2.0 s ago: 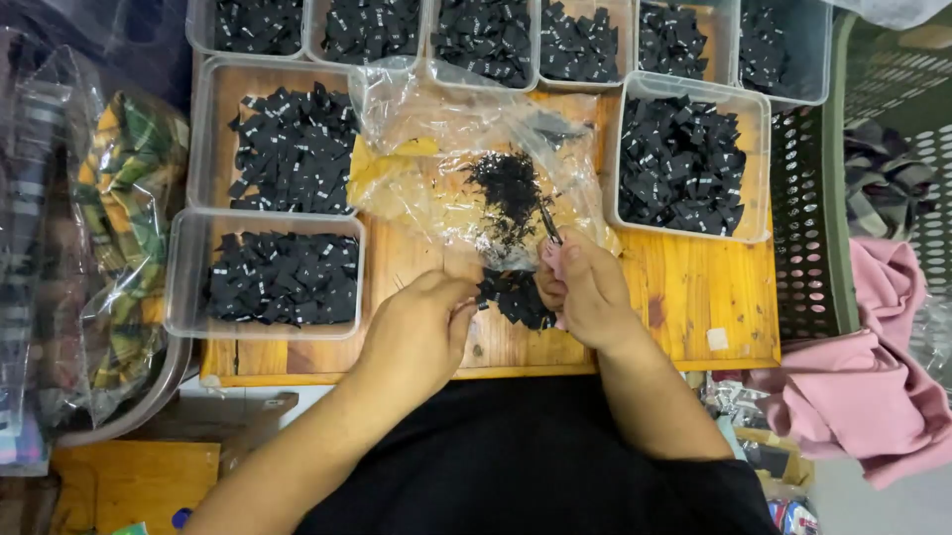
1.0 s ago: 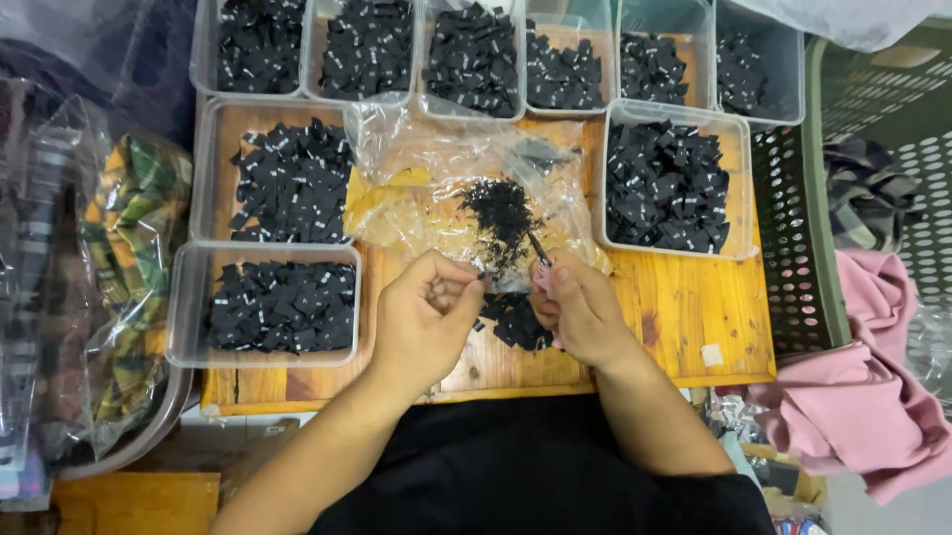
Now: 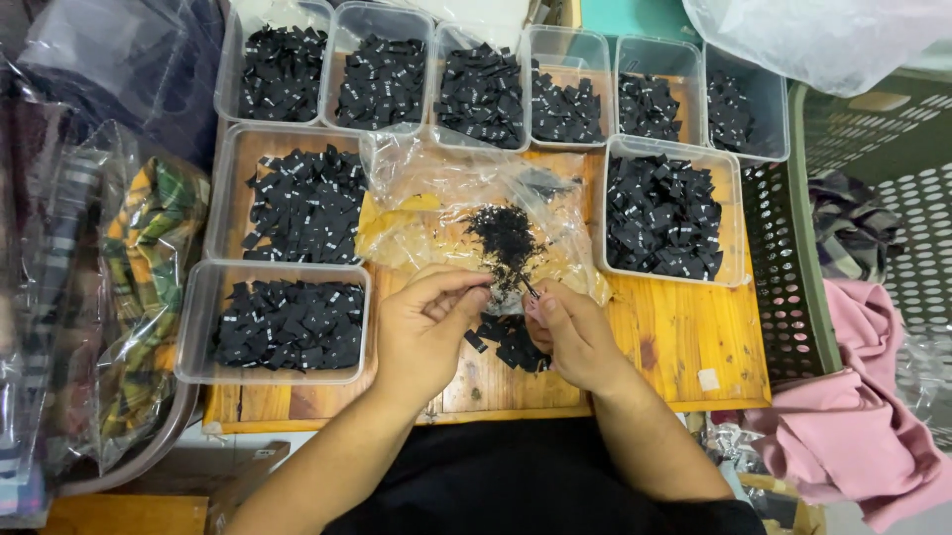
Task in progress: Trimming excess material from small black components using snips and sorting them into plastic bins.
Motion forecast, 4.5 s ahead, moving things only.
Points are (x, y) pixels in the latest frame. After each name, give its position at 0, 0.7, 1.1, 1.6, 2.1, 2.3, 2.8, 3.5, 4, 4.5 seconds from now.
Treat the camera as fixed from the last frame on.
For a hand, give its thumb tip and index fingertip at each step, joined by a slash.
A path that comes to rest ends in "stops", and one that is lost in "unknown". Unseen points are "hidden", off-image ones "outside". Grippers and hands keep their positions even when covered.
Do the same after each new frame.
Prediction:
pink-handled thread snips: (535, 300) (518, 304) (516, 306) (515, 306) (514, 306) (515, 306) (513, 307) (513, 307) (522, 302) (530, 297)
right hand: (546, 295)/(524, 320) (521, 310)/(515, 314) (522, 316)/(514, 321) (520, 318)/(514, 323) (522, 311)/(512, 321) (522, 309)/(512, 323) (522, 310)/(513, 325) (520, 310)/(516, 325) (536, 304)/(520, 326) (546, 297)/(522, 319)

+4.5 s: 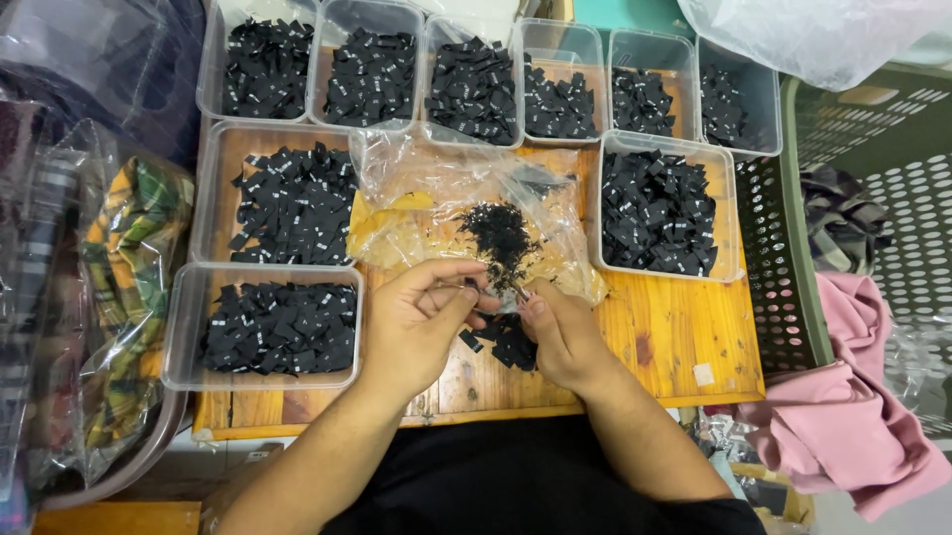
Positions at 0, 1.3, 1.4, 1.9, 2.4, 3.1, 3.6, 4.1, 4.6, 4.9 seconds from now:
small black fabric label: (473, 282) (490, 276) (489, 278) (489, 286) (492, 291) (492, 292) (491, 293) (486, 284) stops
left hand: (474, 292)/(482, 264) (478, 282)/(489, 264) (479, 282)/(490, 268) (482, 293)/(485, 281) (486, 293)/(490, 285) (483, 294)/(487, 290) (479, 295)/(483, 293) (474, 291)/(484, 282) (478, 294)/(483, 272) (481, 298)/(488, 272)
right hand: (541, 297)/(517, 319) (532, 301)/(512, 319) (530, 302)/(510, 318) (519, 310)/(511, 314) (519, 310)/(509, 317) (519, 310)/(511, 323) (517, 308)/(514, 326) (541, 291)/(527, 329) (547, 294)/(508, 302) (549, 293)/(505, 272)

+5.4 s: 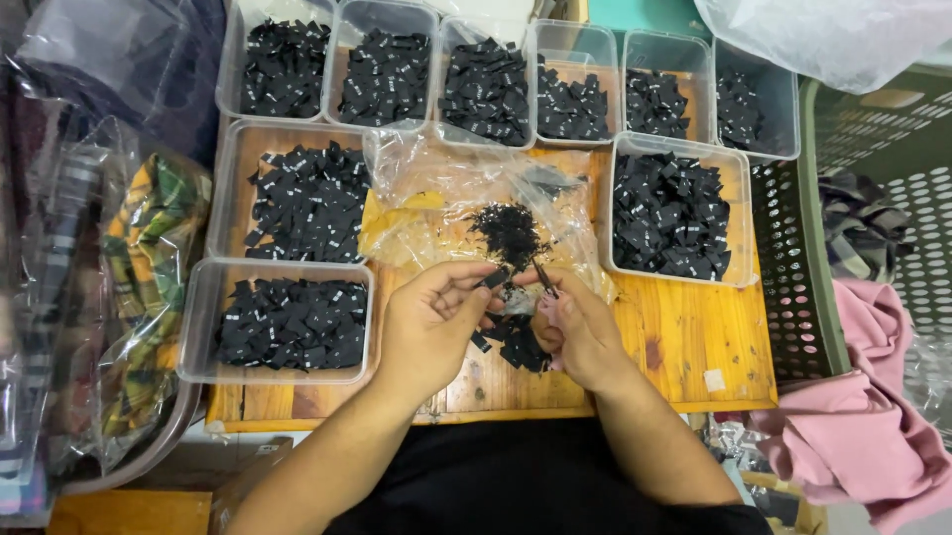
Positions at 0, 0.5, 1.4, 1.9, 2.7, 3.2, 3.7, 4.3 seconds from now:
pink-handled thread snips: (549, 293) (552, 297) (565, 292) (566, 291) (585, 293) (576, 297) stops
small black fabric label: (495, 276) (507, 297) (500, 297) (514, 302) hidden hidden hidden hidden
left hand: (487, 291)/(493, 266) (497, 310)/(500, 271) (479, 303)/(491, 275) (485, 306)/(505, 278) (490, 254)/(500, 252) (434, 91)/(451, 118) (447, 98)/(461, 84) (477, 350)/(484, 338)
right hand: (563, 290)/(521, 281) (518, 303)/(518, 289) (533, 289)/(526, 271) (532, 294)/(530, 294) (564, 297)/(552, 261) (556, 309)/(553, 268) (589, 295)/(552, 296) (594, 287)/(551, 296)

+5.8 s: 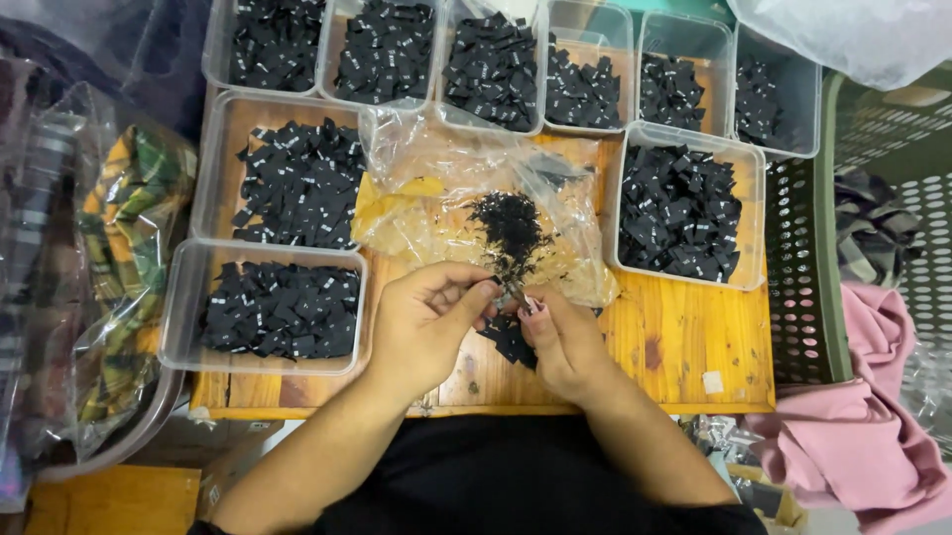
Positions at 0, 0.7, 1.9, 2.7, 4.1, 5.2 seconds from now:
right hand: (537, 303)/(514, 310) (520, 307)/(509, 314) (524, 305)/(509, 316) (522, 306)/(508, 317) (536, 300)/(512, 322) (515, 303)/(505, 310)

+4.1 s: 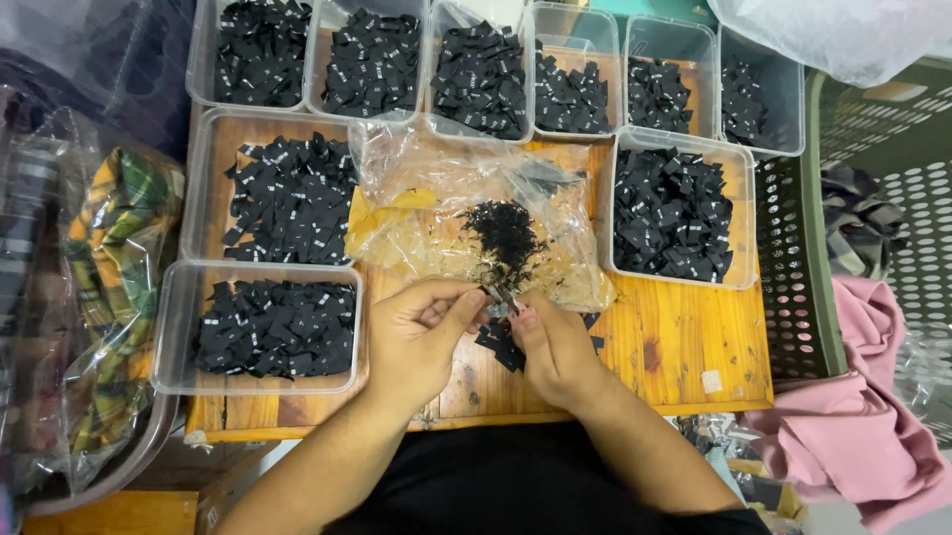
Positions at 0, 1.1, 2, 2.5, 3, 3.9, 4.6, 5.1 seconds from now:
pink-handled thread snips: (515, 308) (508, 311) (514, 302) (526, 306) (530, 308) (544, 302) (550, 306) (519, 316)
small black fabric label: (488, 291) (485, 295) (485, 288) (471, 283) (485, 293) (501, 307) (511, 316) (482, 294)
left hand: (477, 294)/(479, 283) (481, 298)/(479, 288) (480, 289)/(480, 278) (473, 293)/(474, 267) (476, 294)/(470, 276) (498, 313)/(490, 291) (507, 324)/(510, 311) (475, 298)/(477, 287)
right hand: (534, 308)/(509, 330) (512, 312)/(503, 318) (527, 304)/(511, 326) (545, 303)/(515, 332) (548, 304)/(517, 333) (518, 315)/(510, 307) (523, 320)/(517, 318) (529, 317)/(509, 327)

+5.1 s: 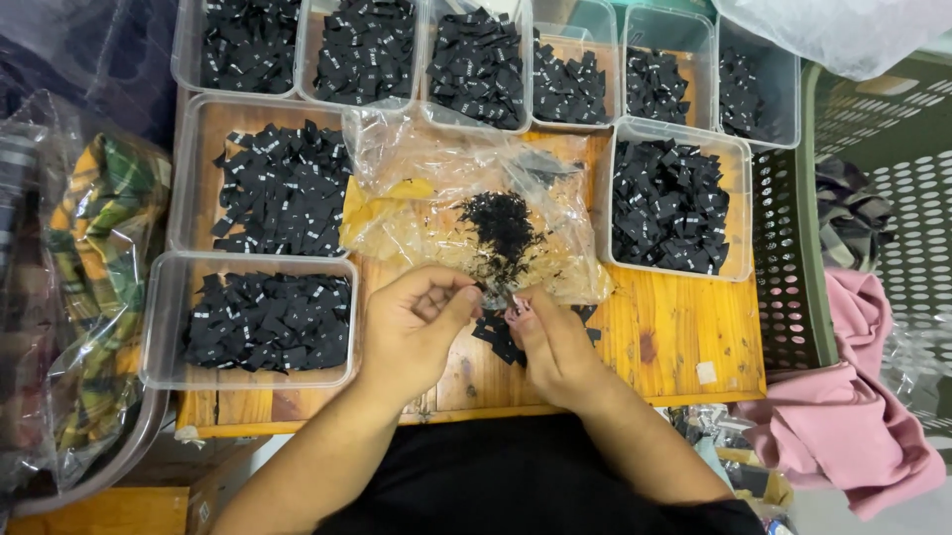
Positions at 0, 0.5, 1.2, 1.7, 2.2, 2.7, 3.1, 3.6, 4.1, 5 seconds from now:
left hand: (474, 289)/(476, 278) (467, 291)/(474, 286) (476, 296)/(479, 296) (476, 297)/(481, 297) (476, 296)/(481, 298) (476, 284)/(482, 287) stops

